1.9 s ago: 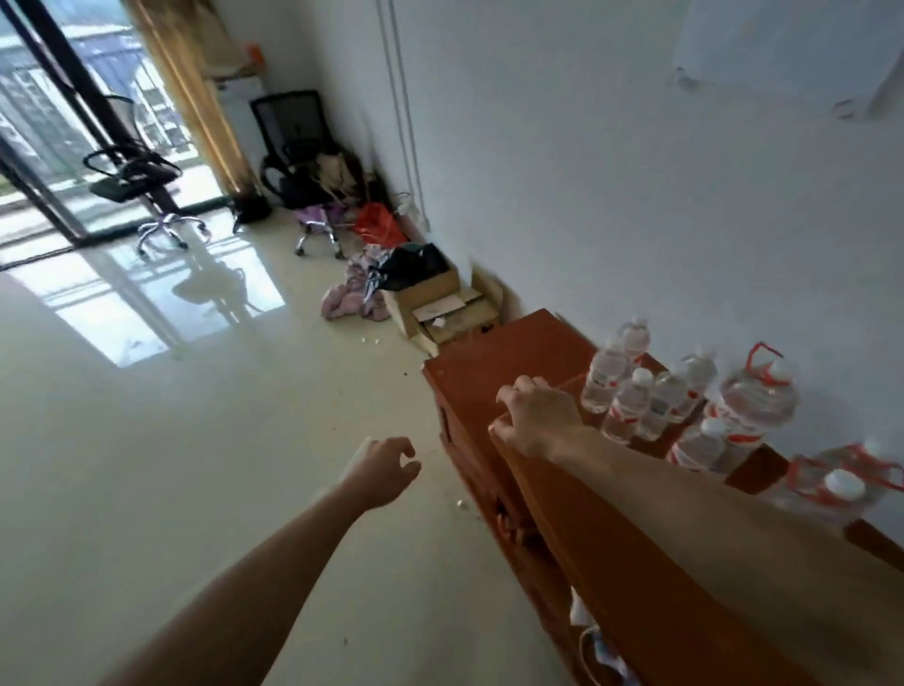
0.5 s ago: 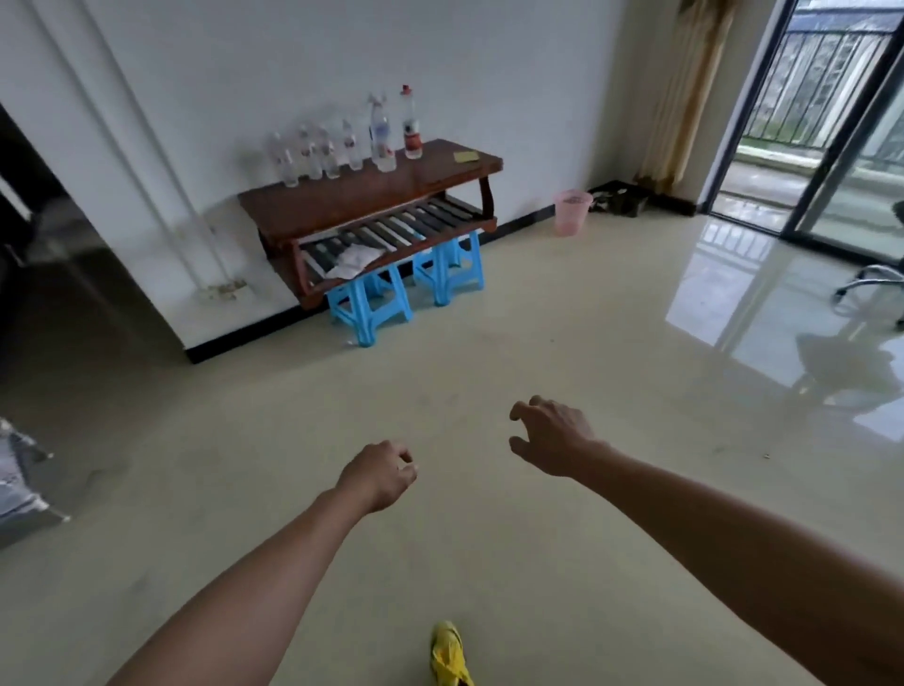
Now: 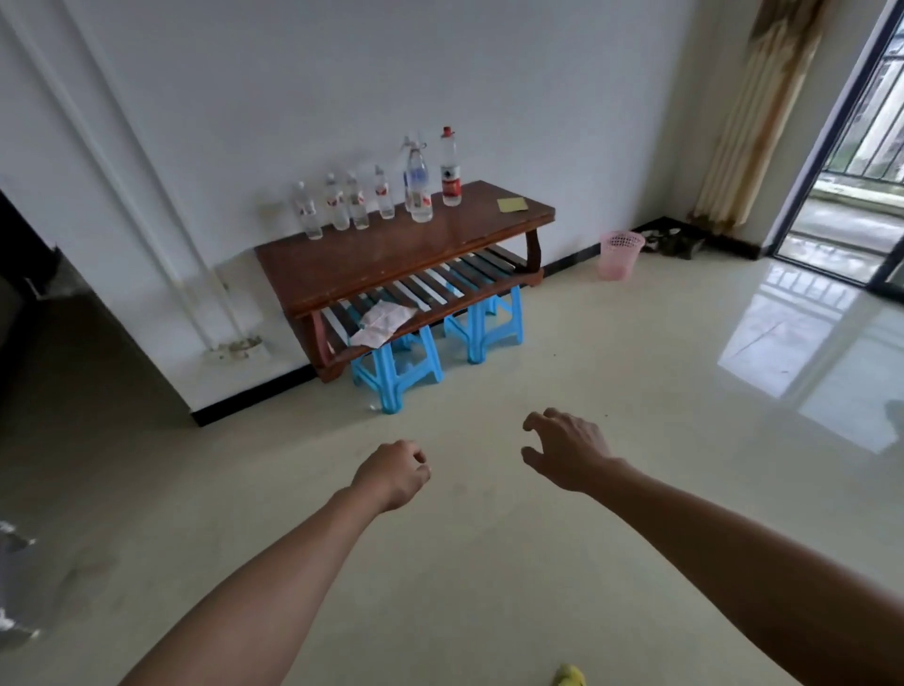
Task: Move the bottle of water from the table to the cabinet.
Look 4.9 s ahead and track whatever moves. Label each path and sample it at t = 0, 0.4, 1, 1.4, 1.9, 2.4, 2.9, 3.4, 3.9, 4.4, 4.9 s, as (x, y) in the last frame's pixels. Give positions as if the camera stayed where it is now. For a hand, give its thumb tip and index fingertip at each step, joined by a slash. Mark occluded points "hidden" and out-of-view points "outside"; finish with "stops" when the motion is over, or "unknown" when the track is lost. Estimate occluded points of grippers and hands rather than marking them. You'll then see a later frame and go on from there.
large water bottle with white cap and red handle: (420, 188) (420, 188) (420, 188) (420, 188) (420, 188) (422, 186) (447, 203) (448, 214) (395, 243) (363, 311) (362, 451)
left hand: (429, 467)/(424, 466) (428, 325)/(424, 329) (423, 235)/(421, 238) (418, 209)/(416, 214) (410, 195)/(409, 199) (402, 201)/(402, 206) (422, 192)/(424, 199) (424, 198)/(425, 206) (380, 224)/(379, 240) (358, 289)/(360, 313) (388, 437)/(405, 467)
right hand: (521, 447)/(524, 422) (490, 295)/(492, 284) (461, 210)/(464, 208) (452, 182)/(456, 180) (414, 143)/(411, 135) (417, 146)/(422, 147) (453, 149)/(457, 155) (463, 161)/(465, 166) (409, 183)/(409, 180) (379, 224)/(370, 226) (345, 329)/(330, 338)

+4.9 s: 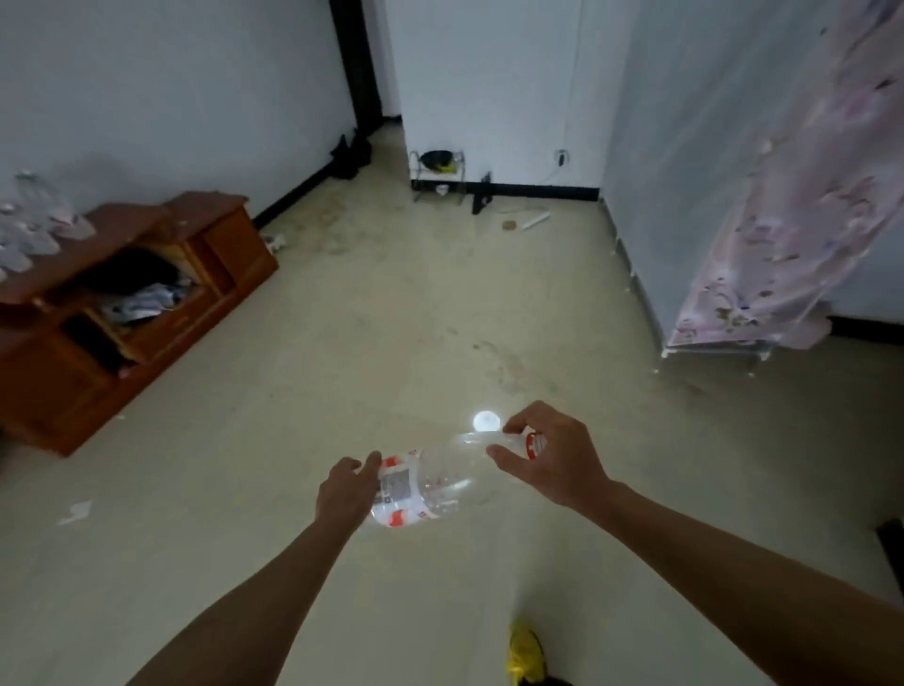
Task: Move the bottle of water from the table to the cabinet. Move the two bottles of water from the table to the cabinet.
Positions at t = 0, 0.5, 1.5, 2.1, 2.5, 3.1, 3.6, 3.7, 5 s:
large water bottle with white cap and red handle: (445, 477) (240, 395) (56, 251) (1, 212) (37, 194) (59, 165) (55, 171) (54, 172) (42, 138)
left hand: (374, 454)/(363, 473) (163, 403)/(167, 428) (14, 272)/(17, 294) outside (26, 213)/(33, 228) (58, 198)/(67, 204) (70, 203)/(79, 211) (70, 202)/(78, 208) (42, 196)/(40, 204)
right hand: (492, 450)/(508, 438) (257, 341)/(270, 335) (59, 211)/(73, 213) (9, 182)/(23, 183) (51, 173)/(58, 167) (60, 150)/(66, 146) (47, 163)/(54, 161) (49, 167)/(53, 164) (3, 172)/outside

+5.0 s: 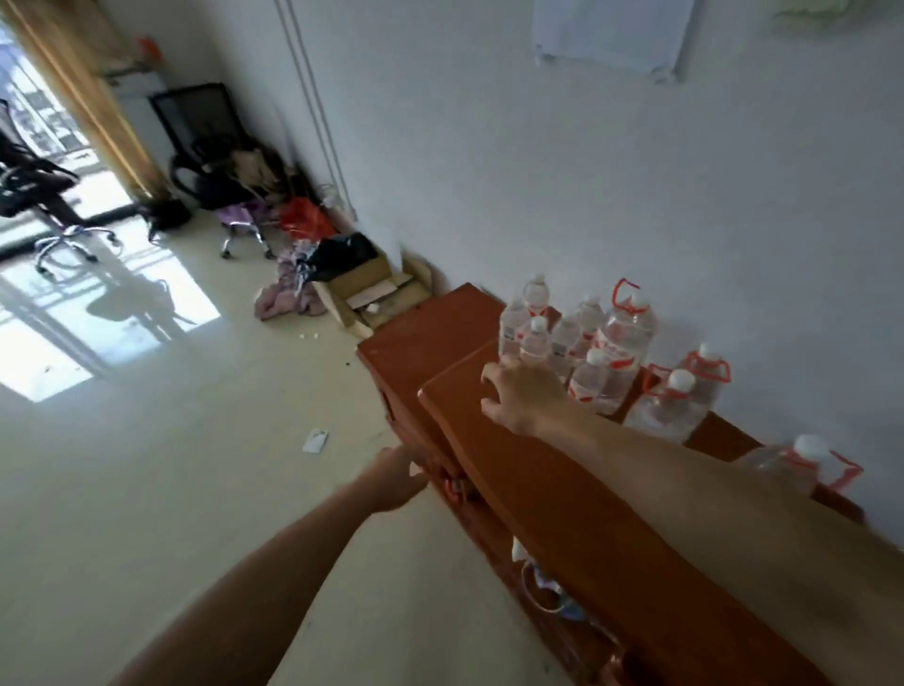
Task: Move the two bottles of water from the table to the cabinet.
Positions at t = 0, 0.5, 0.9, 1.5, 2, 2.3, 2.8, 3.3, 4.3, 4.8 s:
left hand: (426, 474)/(425, 465) (14, 535)/(22, 526) outside outside outside outside outside outside unknown
right hand: (480, 397)/(486, 377) (102, 463)/(107, 438) outside outside outside outside outside outside unknown

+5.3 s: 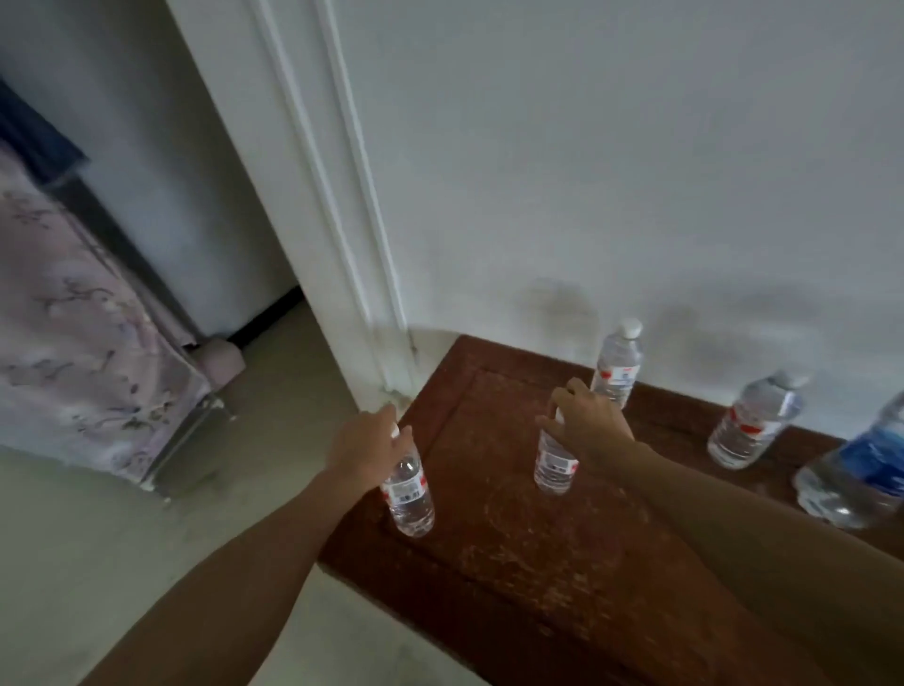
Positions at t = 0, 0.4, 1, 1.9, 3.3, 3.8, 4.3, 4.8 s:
small water bottle with red and white label: (407, 488) (145, 656) outside hidden hidden hidden hidden hidden
small water bottle with red and white label: (557, 455) (278, 545) outside hidden hidden hidden hidden hidden
left hand: (409, 423)/(390, 424) (67, 623)/(41, 634) outside unknown
right hand: (536, 416)/(552, 411) (211, 526)/(235, 508) outside unknown

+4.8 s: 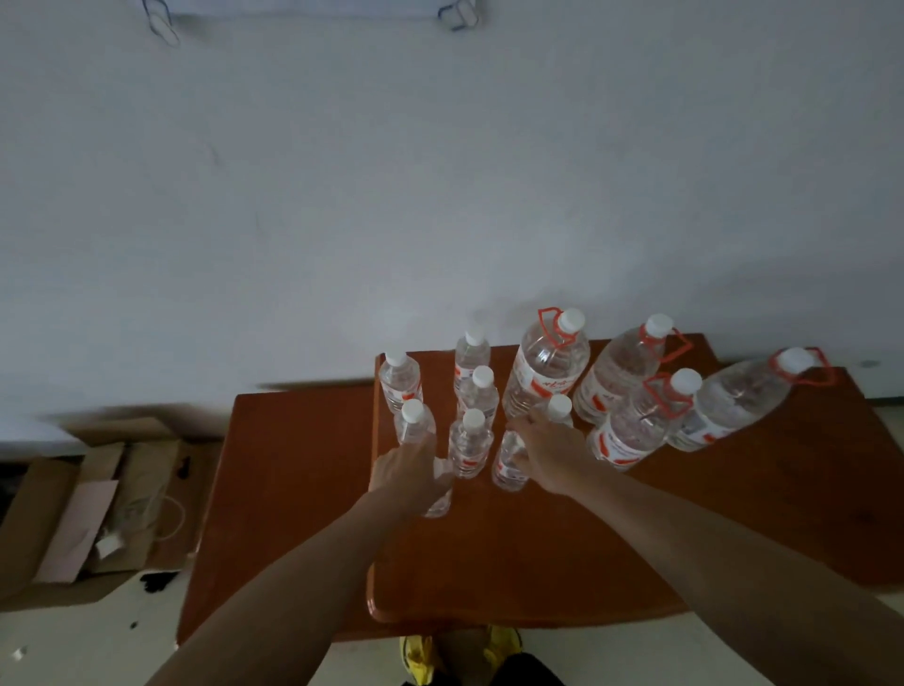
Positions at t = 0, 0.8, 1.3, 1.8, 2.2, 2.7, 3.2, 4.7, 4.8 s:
left hand: (454, 466)/(436, 445) outside unknown
right hand: (511, 452)/(508, 419) outside unknown

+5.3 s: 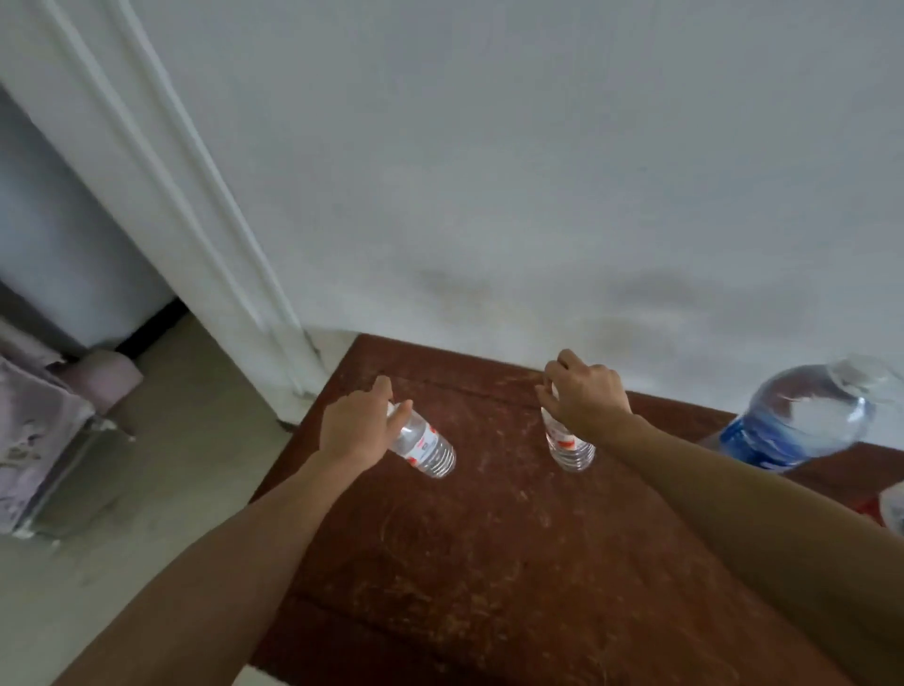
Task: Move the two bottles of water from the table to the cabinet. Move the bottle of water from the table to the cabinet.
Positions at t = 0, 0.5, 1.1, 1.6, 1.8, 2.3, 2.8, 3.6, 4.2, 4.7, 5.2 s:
small water bottle with red and white label: (420, 443) outside outside hidden hidden hidden hidden hidden hidden hidden hidden
small water bottle with red and white label: (566, 436) (145, 580) outside outside hidden hidden hidden hidden hidden hidden hidden
left hand: (408, 396)/(385, 397) outside outside unknown
right hand: (547, 396)/(563, 393) (35, 564)/(91, 537) outside unknown

